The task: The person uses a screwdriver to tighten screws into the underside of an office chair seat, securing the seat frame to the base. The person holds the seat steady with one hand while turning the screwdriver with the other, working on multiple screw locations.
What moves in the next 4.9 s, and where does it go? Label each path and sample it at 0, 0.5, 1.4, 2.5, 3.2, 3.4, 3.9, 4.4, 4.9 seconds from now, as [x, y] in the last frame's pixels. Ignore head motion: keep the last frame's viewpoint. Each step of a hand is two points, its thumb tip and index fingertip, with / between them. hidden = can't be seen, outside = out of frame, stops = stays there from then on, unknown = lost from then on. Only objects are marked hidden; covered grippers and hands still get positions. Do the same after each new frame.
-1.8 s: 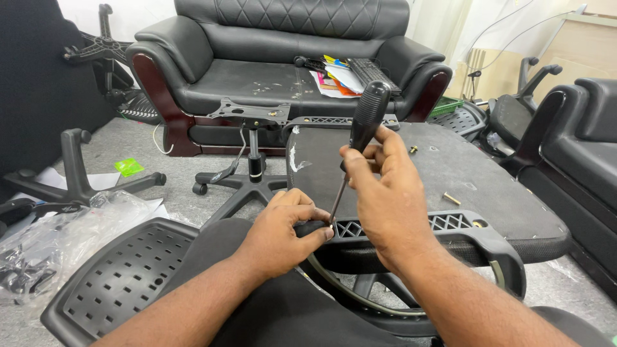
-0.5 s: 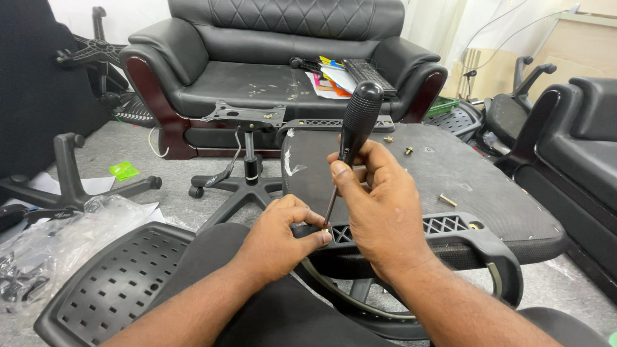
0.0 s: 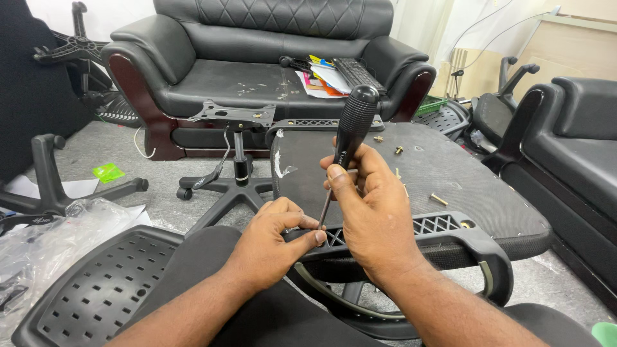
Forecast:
black-handled screwdriver: [347, 142] [332, 145] [356, 145] [352, 147] [341, 147] [343, 147] [338, 148] [351, 147] [355, 147]
right hand: [333, 170]/[330, 157] [320, 180]/[326, 165] [333, 174]/[339, 155] [333, 161]/[351, 133] [317, 181]/[337, 156] [330, 165]/[334, 142] [321, 184]/[330, 171] [323, 173]/[333, 157] [337, 164]/[346, 142]

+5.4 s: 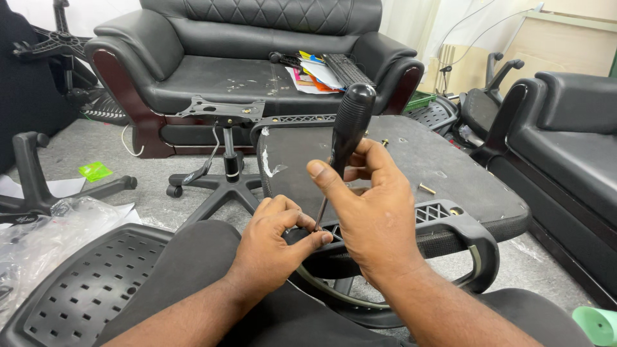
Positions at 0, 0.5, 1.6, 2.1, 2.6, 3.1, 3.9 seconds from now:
right hand: [318, 167]/[334, 152] [327, 169]/[335, 160] [322, 169]/[328, 160] [324, 166]/[330, 155] [320, 176]/[332, 160] [324, 181]/[333, 169] [331, 178]/[340, 165]

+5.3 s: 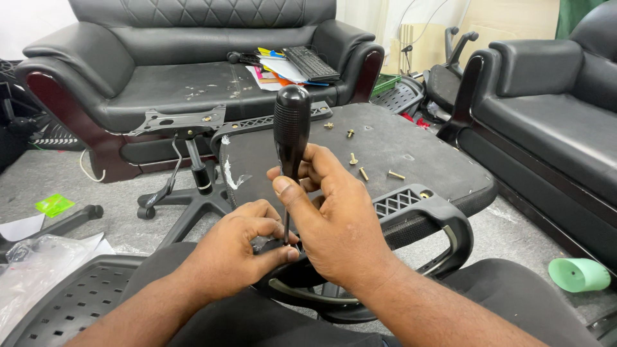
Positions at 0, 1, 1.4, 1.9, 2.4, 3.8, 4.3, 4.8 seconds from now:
black-handled screwdriver: [290, 147] [301, 145] [297, 146] [337, 123] [405, 169] [409, 165] [443, 173] [455, 172]
black office chair seat with armrests: [357, 170] [356, 170] [356, 169] [357, 168] [357, 168] [336, 179] [345, 183] [350, 184]
brass screw: [287, 247] [289, 243] [291, 243] [301, 208] hidden hidden [405, 163] [405, 163]
left hand: [294, 258]/[285, 247] [291, 255]/[281, 244] [300, 254]/[277, 242] [309, 219]/[295, 211] [361, 196]/[358, 182] [314, 241]/[298, 237] [236, 192]/[221, 190] [245, 205]/[228, 206]
right hand: [277, 176]/[280, 159] [292, 178]/[290, 157] [282, 181]/[289, 165] [308, 156]/[326, 136] [381, 155]/[401, 147] [381, 162]/[394, 155] [415, 167]/[427, 166] [430, 160]/[441, 165]

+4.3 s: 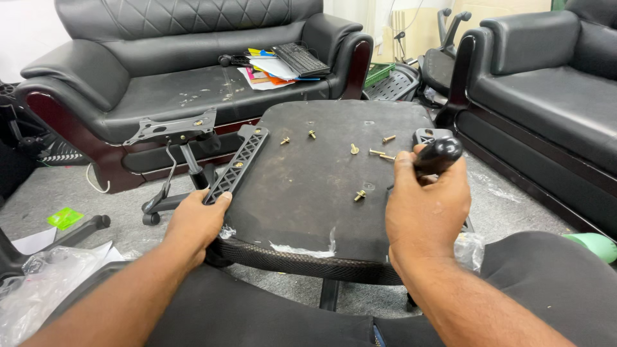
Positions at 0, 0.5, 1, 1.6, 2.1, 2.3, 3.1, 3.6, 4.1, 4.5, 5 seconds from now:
black-handled screwdriver: [431, 162] [444, 159] [450, 163] [370, 153] [335, 153] [325, 154] [329, 155] [324, 149] [330, 149] [323, 154] [319, 151]
black office chair seat with armrests: [335, 178] [338, 179] [347, 182] [348, 183] [346, 183] [347, 182] [341, 181] stops
left hand: [229, 194]/[216, 193] [237, 206]/[222, 209] [247, 211]/[241, 227] [287, 220]/[302, 243] [296, 211]/[312, 231] [305, 216]/[311, 236] [306, 215]/[321, 237] [306, 215]/[317, 237] [310, 217]/[318, 240] [309, 218]/[318, 240] [316, 220]/[318, 235]
right hand: [402, 157]/[414, 156] [418, 149]/[430, 153] [423, 154]/[436, 153] [347, 153]/[352, 135] [375, 113]/[330, 139] [360, 110]/[322, 137] [364, 118]/[324, 146] [342, 86]/[321, 95] [346, 91]/[329, 96] [330, 81]/[315, 117] [355, 78]/[319, 103]

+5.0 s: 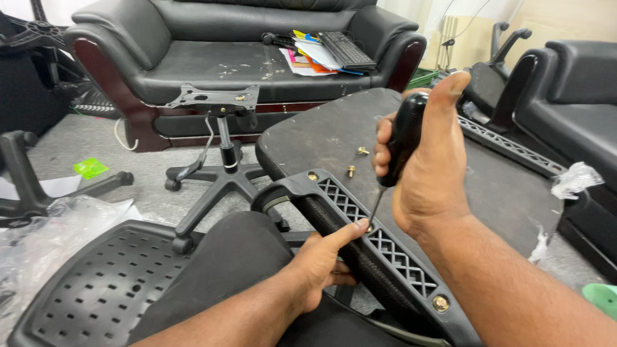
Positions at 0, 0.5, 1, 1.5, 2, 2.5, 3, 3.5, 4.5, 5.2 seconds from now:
black-handled screwdriver: [398, 152] [406, 155] [396, 160] [398, 159] [416, 156] [399, 159] [398, 151] [403, 152] [397, 148] [404, 147]
left hand: [364, 221]/[354, 236] [367, 225]/[358, 237] [375, 231]/[360, 245] [370, 233]/[364, 251] [365, 225]/[355, 239] [365, 224]/[353, 243] [367, 229]/[353, 241] stops
right hand: [465, 81]/[407, 102] [439, 96]/[418, 116] [417, 109]/[409, 118] [432, 102]/[407, 124] [488, 93]/[406, 103] [445, 105]/[401, 121] [453, 98]/[393, 120] [471, 99]/[400, 113] [447, 97]/[390, 107] [451, 99]/[398, 108]

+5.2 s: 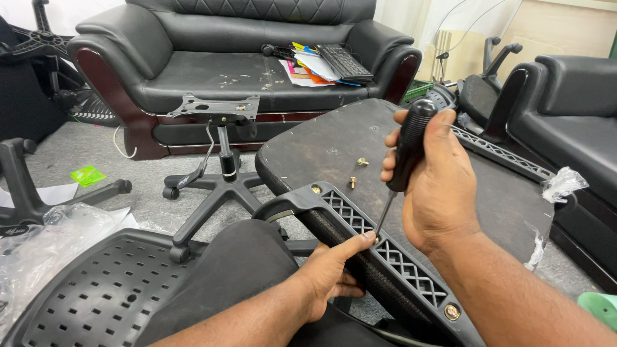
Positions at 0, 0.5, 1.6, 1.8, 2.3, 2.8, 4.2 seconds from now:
right hand: [451, 111]/[399, 119] [447, 109]/[409, 116] [425, 115]/[395, 123] [455, 113]/[397, 126] [435, 116]/[390, 121] [452, 114]/[397, 129] [444, 114]/[411, 123]

